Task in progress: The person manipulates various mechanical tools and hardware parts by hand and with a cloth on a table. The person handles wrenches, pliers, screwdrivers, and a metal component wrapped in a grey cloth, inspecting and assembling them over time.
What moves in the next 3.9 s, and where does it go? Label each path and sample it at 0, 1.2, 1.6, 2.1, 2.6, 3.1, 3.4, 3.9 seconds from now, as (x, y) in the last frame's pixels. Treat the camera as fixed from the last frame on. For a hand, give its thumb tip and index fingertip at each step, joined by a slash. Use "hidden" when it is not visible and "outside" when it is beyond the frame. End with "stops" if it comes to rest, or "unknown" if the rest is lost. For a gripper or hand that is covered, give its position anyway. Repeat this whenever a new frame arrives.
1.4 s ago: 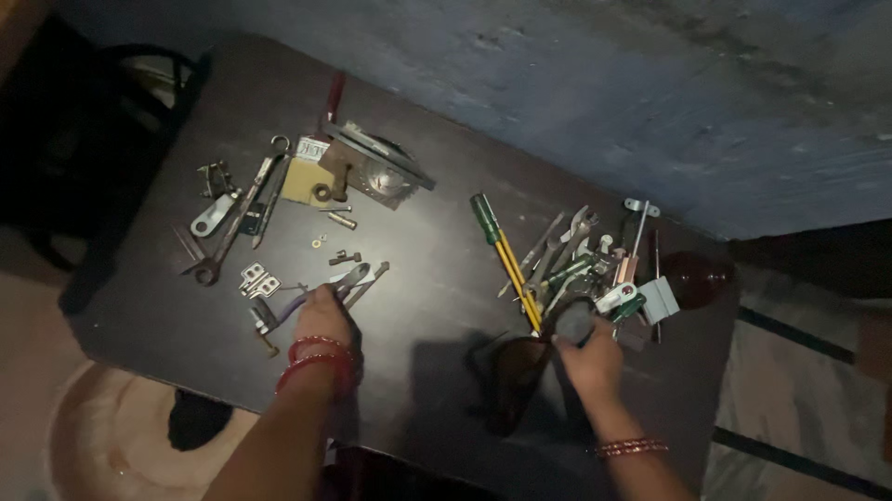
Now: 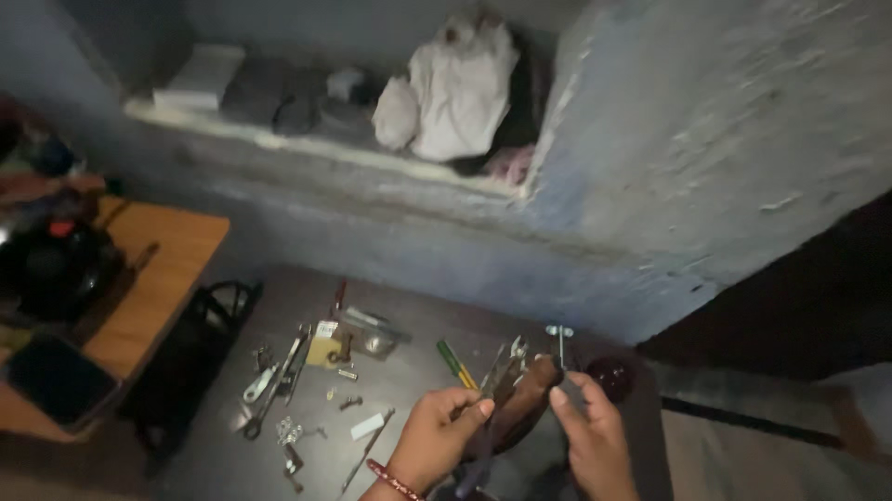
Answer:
purple-handled pliers: (488, 420) (584, 374) (603, 394) (584, 344) (611, 382) (599, 340) (600, 327) (586, 351)
grey and brown cloth: (527, 438) (605, 467) (633, 497) (632, 483) (634, 494) (627, 499) (659, 491) outside
left hand: (488, 407)/(488, 413) (589, 354)/(588, 353) (627, 357)/(604, 348) (589, 329)/(588, 337) (622, 353)/(614, 335) (602, 364)/(586, 336) (601, 354)/(586, 317) (596, 363)/(587, 333)
right hand: (555, 393)/(549, 378) (670, 339)/(685, 309) (671, 348)/(696, 312) (699, 344)/(729, 319) (674, 346)/(693, 317) (670, 344)/(668, 316) (729, 330)/(733, 303) (624, 368)/(634, 339)

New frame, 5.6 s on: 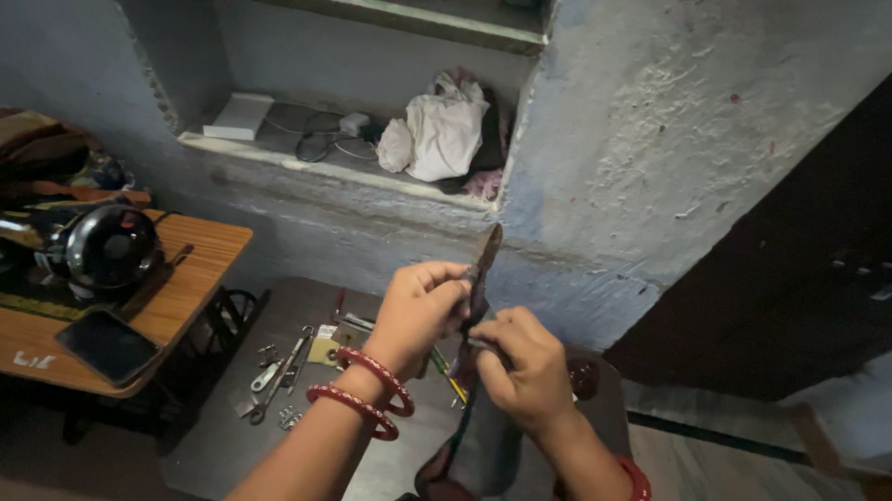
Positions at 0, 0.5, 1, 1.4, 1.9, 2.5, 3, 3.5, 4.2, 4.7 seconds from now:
purple-handled pliers: (477, 285) (495, 290) (503, 298) (494, 287) (493, 284) (452, 278) (462, 297) (477, 298) (486, 294) (466, 290)
grey and brown cloth: (482, 424) (490, 409) (498, 396) (502, 395) (484, 405) (476, 420) (484, 411) (479, 402) (480, 396) (498, 356)
left hand: (464, 284)/(477, 284) (485, 291)/(499, 304) (495, 293)/(512, 294) (476, 274)/(489, 289) (478, 273)/(487, 263) (445, 268)/(473, 265) (455, 285)/(485, 279) (478, 291)/(500, 283) (493, 315)/(507, 287) (484, 296)/(478, 266)
right hand: (486, 347)/(477, 329) (503, 305)/(511, 292) (521, 293)/(535, 285) (517, 284)/(518, 281) (485, 310)/(494, 301) (464, 341)/(463, 320) (494, 307)/(476, 290) (493, 306)/(499, 290) (518, 285)/(518, 283) (541, 249)/(546, 241)

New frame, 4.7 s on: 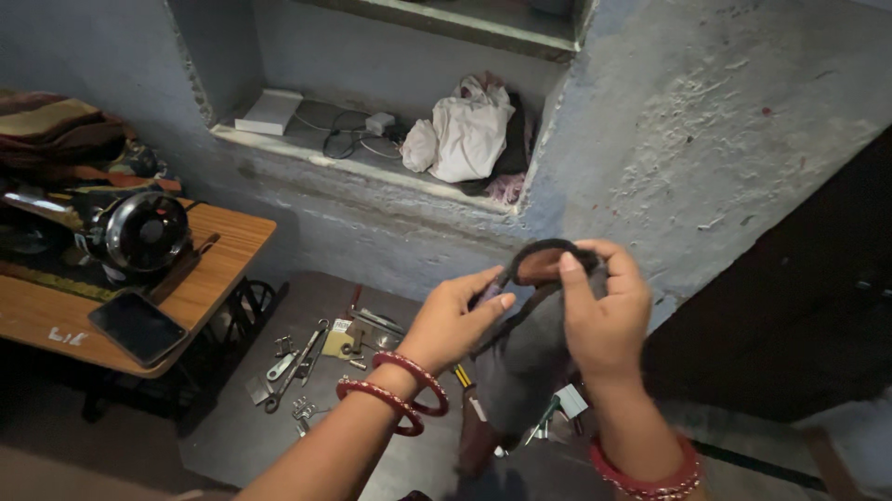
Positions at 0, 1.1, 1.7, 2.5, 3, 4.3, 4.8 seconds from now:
purple-handled pliers: (489, 294) (500, 307) (474, 294) (483, 287) (468, 278) (443, 265) (480, 291)
grey and brown cloth: (521, 359) (505, 387) (485, 415) (505, 392) (468, 393) (495, 406) (497, 392)
left hand: (507, 300)/(502, 270) (501, 322)/(513, 307) (474, 292)/(482, 277) (489, 282)/(491, 265) (474, 276)/(473, 255) (433, 252)/(437, 246) (486, 286)/(495, 273)
right hand: (568, 255)/(573, 249) (525, 286)/(531, 270) (500, 333)/(501, 323) (507, 293)/(507, 295) (485, 320)/(482, 306) (527, 331)/(529, 320) (492, 306)/(495, 281)

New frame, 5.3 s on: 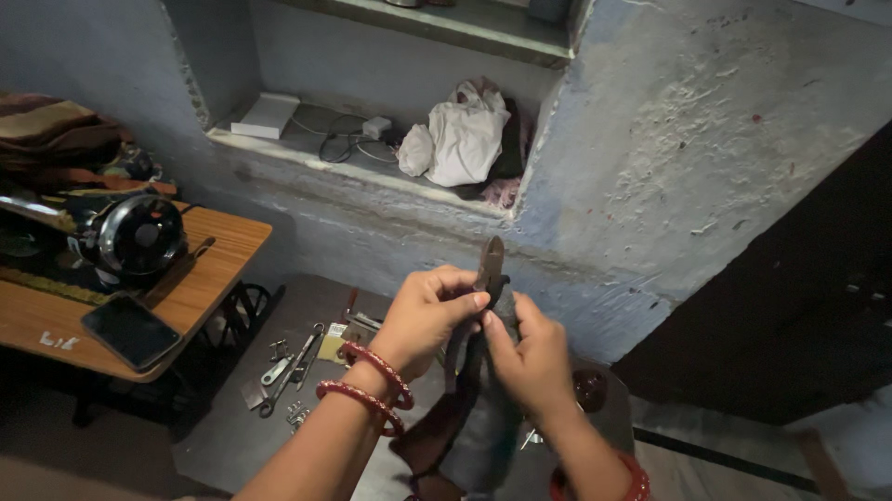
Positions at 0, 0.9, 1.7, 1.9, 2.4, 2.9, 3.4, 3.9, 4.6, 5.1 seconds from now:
purple-handled pliers: (479, 301) (446, 264) (496, 296) (494, 305) (499, 309) (496, 320) (497, 318) (510, 305) stops
grey and brown cloth: (474, 411) (494, 421) (481, 390) (483, 397) (497, 390) (490, 382) (498, 380) (497, 385) (500, 379) (500, 378)
left hand: (485, 297)/(493, 290) (441, 257)/(448, 245) (490, 299)/(499, 286) (489, 300)/(500, 289) (495, 299)/(504, 290) (501, 310)/(504, 302) (500, 303)/(499, 306) (504, 317)/(501, 307) (508, 309)/(505, 300) (508, 309)/(504, 300)
right hand: (489, 314)/(490, 293) (511, 321)/(527, 320) (511, 309)/(500, 283) (504, 308)/(499, 288) (529, 298)/(515, 302) (530, 292)/(518, 287) (551, 290)/(536, 285) (538, 299)/(529, 286) (542, 296)/(539, 275) (545, 298)/(536, 276)

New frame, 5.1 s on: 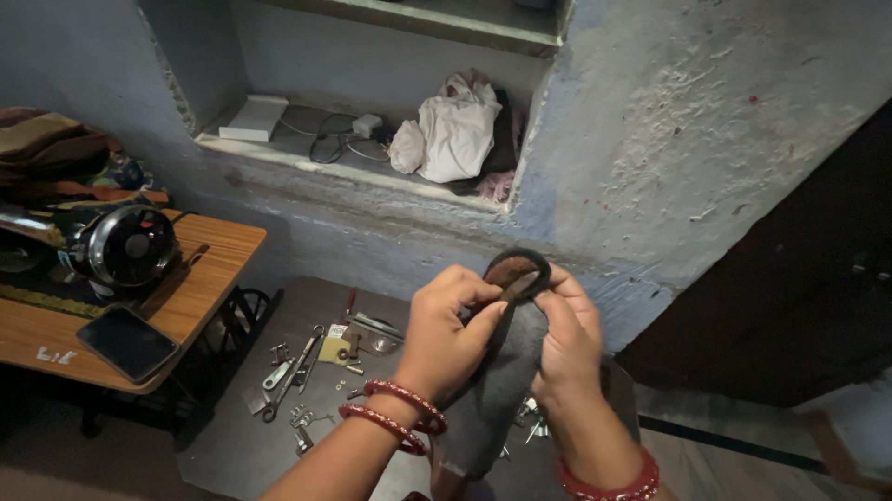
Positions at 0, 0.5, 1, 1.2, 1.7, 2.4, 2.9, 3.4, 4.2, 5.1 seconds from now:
purple-handled pliers: (507, 295) (486, 295) (492, 293) (503, 316) (512, 296) (501, 274) (514, 272) (508, 276) (518, 282) (519, 286)
grey and brown cloth: (496, 373) (497, 375) (508, 363) (515, 374) (531, 370) (482, 385) (511, 390) (515, 388) (497, 394) (496, 393)
left hand: (502, 304)/(497, 295) (489, 303)/(487, 296) (508, 321)/(485, 282) (516, 342)/(492, 321) (504, 306)/(489, 314) (492, 285)/(493, 297) (492, 285)/(496, 300) (505, 293)/(496, 303) (509, 292)/(502, 298) (508, 295)/(504, 296)
right hand: (540, 291)/(530, 270) (529, 285)/(533, 269) (563, 268)/(563, 256) (583, 265)/(573, 260) (637, 265)/(603, 262) (518, 297)/(528, 283) (591, 297)/(600, 287) (554, 285)/(559, 271) (547, 276)/(548, 281) (553, 276)/(553, 286)

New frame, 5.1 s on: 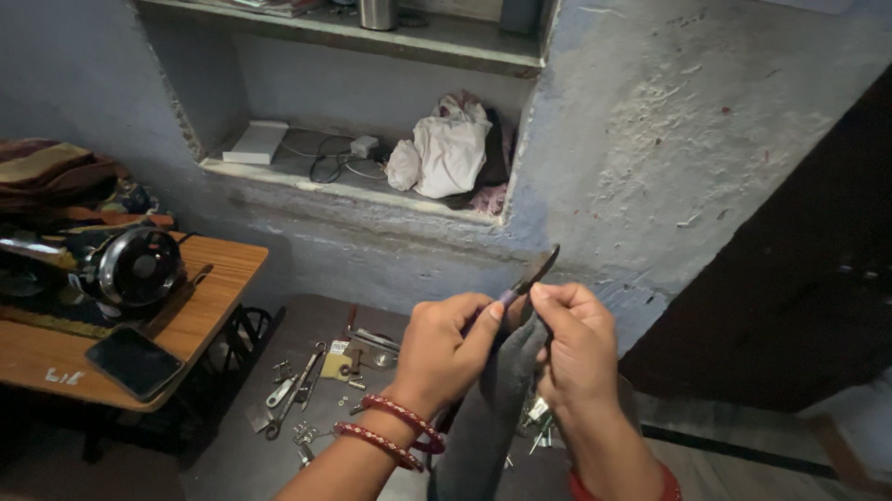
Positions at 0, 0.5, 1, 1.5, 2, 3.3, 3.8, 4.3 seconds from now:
left hand: (498, 306)/(496, 308) (500, 305)/(500, 305) (499, 302)/(501, 311) (472, 285)/(491, 310) (478, 292)/(498, 295) (491, 340)/(505, 298) (498, 348)/(515, 306) (507, 339)/(519, 301)
right hand: (543, 287)/(544, 298) (554, 283)/(550, 292) (564, 290)/(551, 291) (569, 291)/(558, 284) (518, 299)/(511, 299) (538, 295)/(536, 300) (553, 291)/(547, 298) (573, 292)/(566, 290)

